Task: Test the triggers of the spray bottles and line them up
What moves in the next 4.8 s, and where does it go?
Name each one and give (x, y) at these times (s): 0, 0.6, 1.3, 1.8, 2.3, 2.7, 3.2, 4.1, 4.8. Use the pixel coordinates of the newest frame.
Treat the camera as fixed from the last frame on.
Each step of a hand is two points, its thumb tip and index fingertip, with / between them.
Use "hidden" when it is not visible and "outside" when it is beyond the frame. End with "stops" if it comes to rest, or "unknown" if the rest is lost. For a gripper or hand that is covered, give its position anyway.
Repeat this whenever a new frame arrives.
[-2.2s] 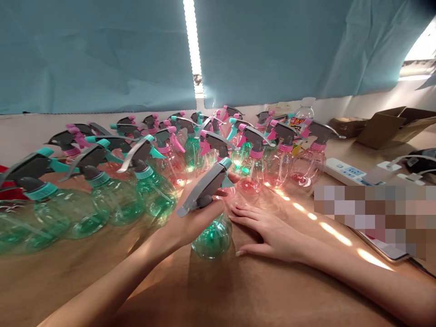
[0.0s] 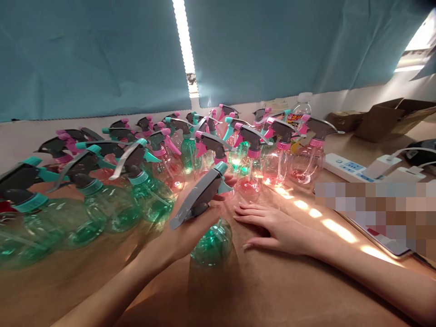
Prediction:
left hand: (223, 205)/(232, 175) (225, 205)/(236, 175) (216, 210)/(227, 192) (216, 199)/(225, 185) (219, 198)/(229, 177) (218, 199)/(229, 176) (218, 199)/(229, 178) (212, 203)/(217, 199) (215, 198)/(223, 179)

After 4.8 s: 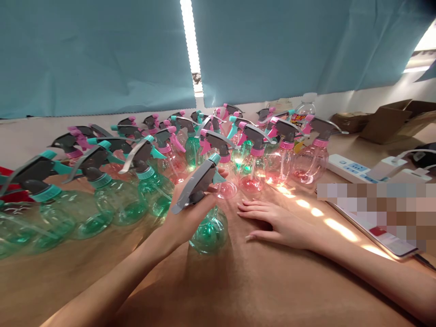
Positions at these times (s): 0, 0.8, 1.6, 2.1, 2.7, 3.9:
left hand: (218, 192)/(226, 175) (219, 192)/(229, 172) (215, 199)/(214, 200) (224, 193)/(231, 166) (225, 195)/(233, 169) (220, 203)/(224, 196)

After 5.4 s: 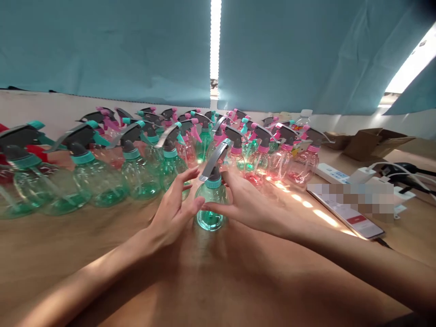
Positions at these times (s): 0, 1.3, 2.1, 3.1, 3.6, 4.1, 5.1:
green spray bottle with grey and teal trigger: (213, 192) (203, 164) (202, 159) stops
pink spray bottle with grey and pink trigger: (236, 158) (236, 158) (233, 159) (251, 188) (243, 192) (238, 195) (234, 190)
left hand: (203, 196)/(200, 171) (196, 222)/(205, 217) (203, 212)/(209, 209) (269, 194)/(247, 157) (272, 178)/(259, 159) (262, 179)/(265, 165) (249, 173)/(259, 155)
right hand: (204, 207)/(207, 177) (196, 173)/(206, 161) (230, 138)/(235, 139) (286, 171)/(280, 158) (242, 227)/(237, 178) (251, 231)/(241, 185) (261, 237)/(248, 198)

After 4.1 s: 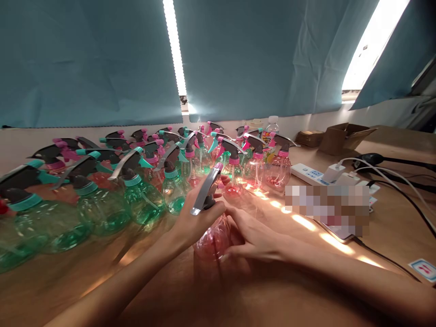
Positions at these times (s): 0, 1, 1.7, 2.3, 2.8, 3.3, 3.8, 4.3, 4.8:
left hand: (225, 203)/(228, 186) (213, 197)/(223, 175) (214, 206)/(220, 203) (220, 203)/(221, 201) (225, 202)/(223, 200) (222, 207)/(224, 199) (217, 207)/(219, 204) (219, 204)/(224, 200) (219, 204)/(224, 204)
right hand: (221, 262)/(213, 206) (238, 262)/(227, 216) (239, 264)/(228, 217) (238, 259)/(227, 216) stops

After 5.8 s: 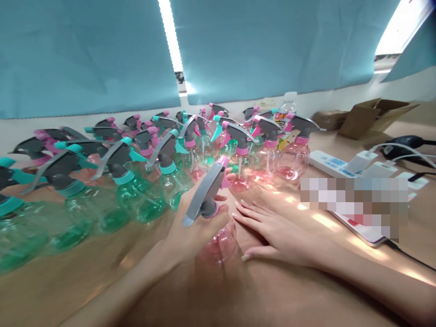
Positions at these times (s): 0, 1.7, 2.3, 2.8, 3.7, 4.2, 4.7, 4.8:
left hand: (226, 209)/(230, 198) (222, 207)/(232, 194) (224, 208)/(237, 188) (224, 207)/(236, 188) unknown

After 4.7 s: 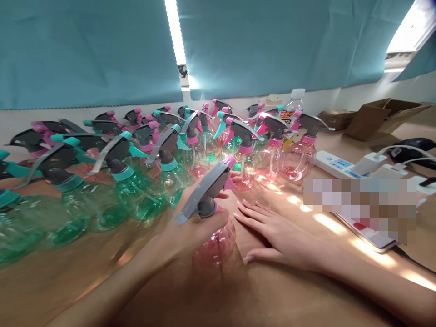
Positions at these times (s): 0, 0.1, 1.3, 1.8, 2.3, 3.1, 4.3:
pink spray bottle with grey and pink trigger: (212, 223) (212, 224) (212, 225) (215, 227) (218, 230) (215, 184) (209, 167)

